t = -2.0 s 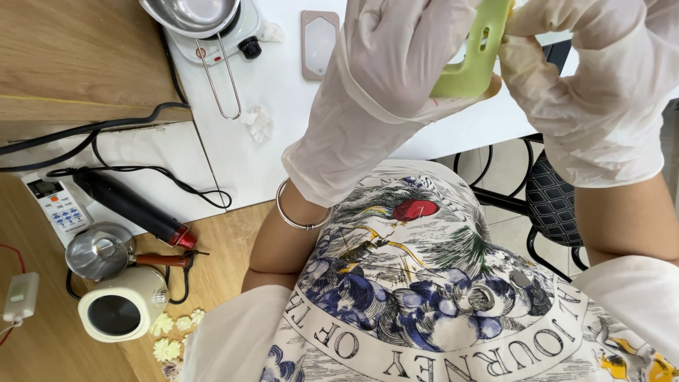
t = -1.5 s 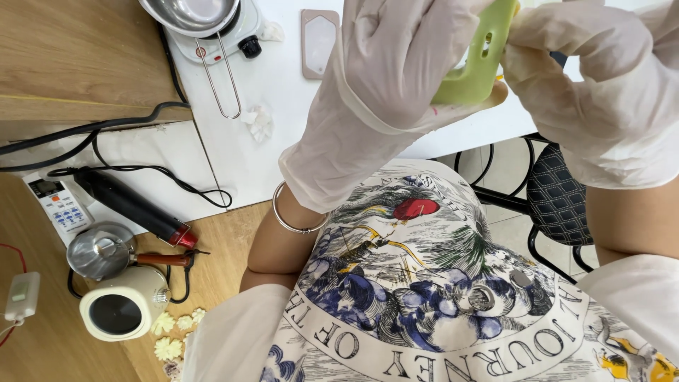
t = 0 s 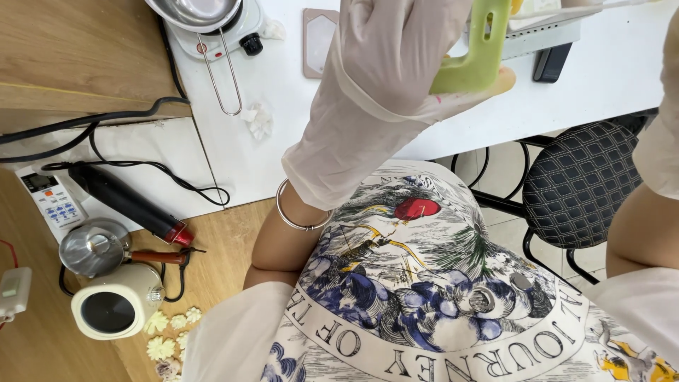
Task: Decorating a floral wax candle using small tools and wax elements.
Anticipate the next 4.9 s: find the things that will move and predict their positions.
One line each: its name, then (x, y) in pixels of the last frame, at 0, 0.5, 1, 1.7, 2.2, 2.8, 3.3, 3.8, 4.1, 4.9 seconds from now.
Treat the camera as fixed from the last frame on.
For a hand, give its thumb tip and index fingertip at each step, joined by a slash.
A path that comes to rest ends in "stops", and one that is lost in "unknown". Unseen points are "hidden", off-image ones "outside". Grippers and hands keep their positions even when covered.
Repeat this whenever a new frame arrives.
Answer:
green floral wax candle frame: (472, 38) (484, 43) (520, 8) (527, 17) (540, 20) (541, 21) (517, 28) (508, 30) (534, 25) (583, 17)
left hand: (498, 86)/outside (526, 98)/(469, 12) (503, 74)/(498, 33) (492, 73)/(485, 24) (492, 76)/(494, 30) (502, 80)/(504, 22) (522, 60)/(518, 10) (514, 63)/(499, 17) (522, 86)/(512, 9) (434, 94)/(416, 47)

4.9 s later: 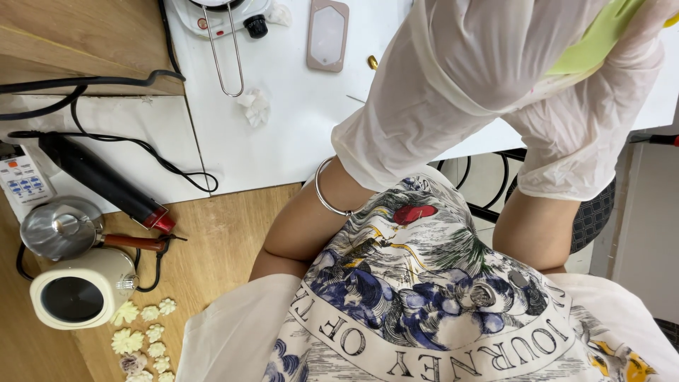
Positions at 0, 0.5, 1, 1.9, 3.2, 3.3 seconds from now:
green floral wax candle frame: (594, 32) (577, 34) (558, 33) (550, 36) (494, 41) (494, 45)
left hand: (449, 94)/(436, 46) (384, 112)/(369, 77) (534, 78)/(519, 15) (546, 65)/(527, 9) (485, 71)/(470, 16) (467, 55)/(460, 27)
right hand: (604, 57)/(583, 46) (639, 26)/(602, 17) (630, 14)/(585, 10) (604, 16)/(573, 16) (536, 49)/(580, 2) (523, 43)/(566, 2)

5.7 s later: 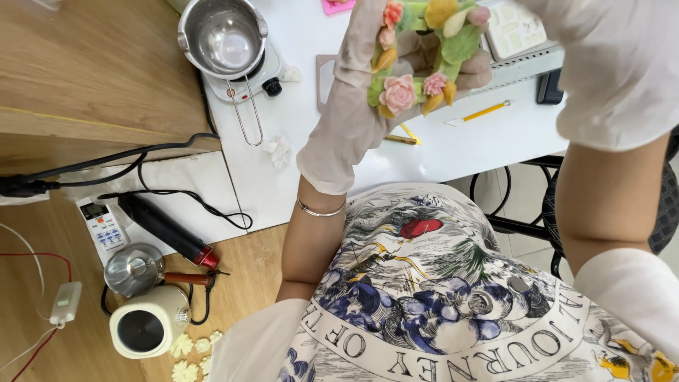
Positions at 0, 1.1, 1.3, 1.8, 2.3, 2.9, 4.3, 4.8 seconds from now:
green floral wax candle frame: (424, 53) (445, 49) (447, 52) (451, 54) (445, 43) (383, 40) (400, 60) (289, 64)
left hand: (380, 22)/(437, 15) (393, 44)/(412, 48) (401, 50)/(412, 48) (394, 58)/(408, 47) (414, 64)/(407, 20) (329, 12)/outside (355, 49)/(391, 26) (241, 55)/(291, 23)

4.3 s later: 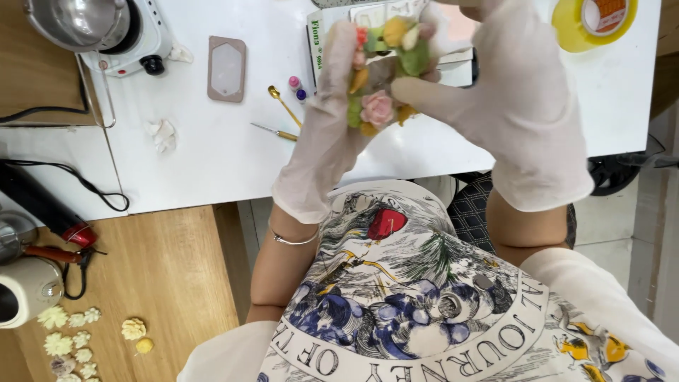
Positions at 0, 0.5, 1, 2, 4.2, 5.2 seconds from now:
green floral wax candle frame: (386, 72) (249, 57) (227, 69) (236, 67) (257, 55) (265, 41)
yellow-handled carving tool: (446, 125) (446, 125) (356, 80) (271, 118) (324, 97) (262, 105)
left hand: (337, 54)/(370, 32) (189, 40)/(252, 10) (152, 70)/(212, 24) (208, 80)/(245, 59) (239, 78)/(259, 48) (286, 75)/(262, 39)
right hand: (419, 71)/(460, 12) (419, 97)/(422, 90) (388, 82)/(387, 77) (399, 190)/(371, 146) (453, 113)/(427, 126) (375, 142)/(402, 174)

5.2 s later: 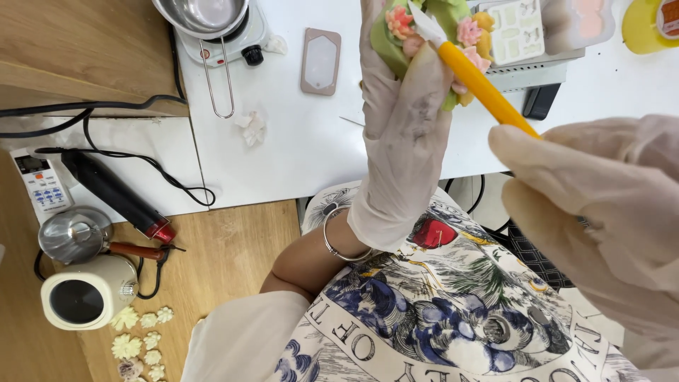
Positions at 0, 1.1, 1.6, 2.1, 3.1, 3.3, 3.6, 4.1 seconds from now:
green floral wax candle frame: (437, 42) (511, 56) (518, 57) (521, 57) (536, 63) (528, 68) stops
yellow-handled carving tool: (499, 104) hidden (595, 102) (573, 99) (576, 111) (585, 110) stops
left hand: (446, 79)/(438, 40) (458, 68)/(460, 16) (458, 77)/(474, 31) (466, 61)/(481, 40) (486, 62)/(501, 43) (472, 67)/(490, 10) (473, 71)/(484, 39) (469, 68)/(484, 48)

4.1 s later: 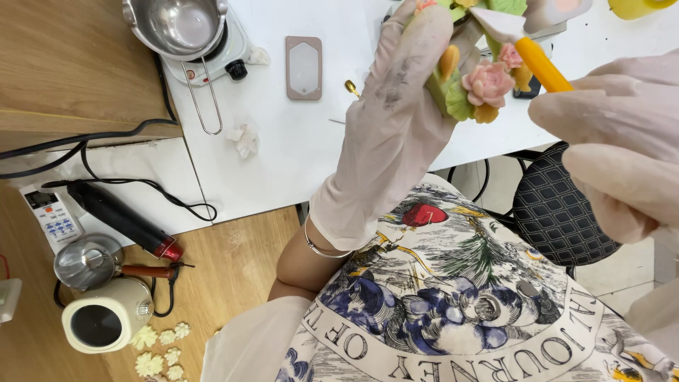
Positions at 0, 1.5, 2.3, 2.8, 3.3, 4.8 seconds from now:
green floral wax candle frame: (475, 51) (461, 49) (459, 53) (460, 57) (458, 58) (457, 63)
yellow-handled carving tool: (554, 79) (492, 100) (475, 114) (480, 113) (476, 114) (474, 121)
left hand: (416, 54)/(430, 31) (396, 44)/(414, 8) (395, 48)/(412, 19) (393, 51)/(412, 22) (390, 53)/(409, 29) (391, 57)/(411, 28)
right hand: (559, 143)/(552, 107) (481, 189)/(504, 137) (442, 210)/(464, 162) (449, 212)/(463, 155) (447, 216)/(469, 172) (447, 222)/(468, 180)

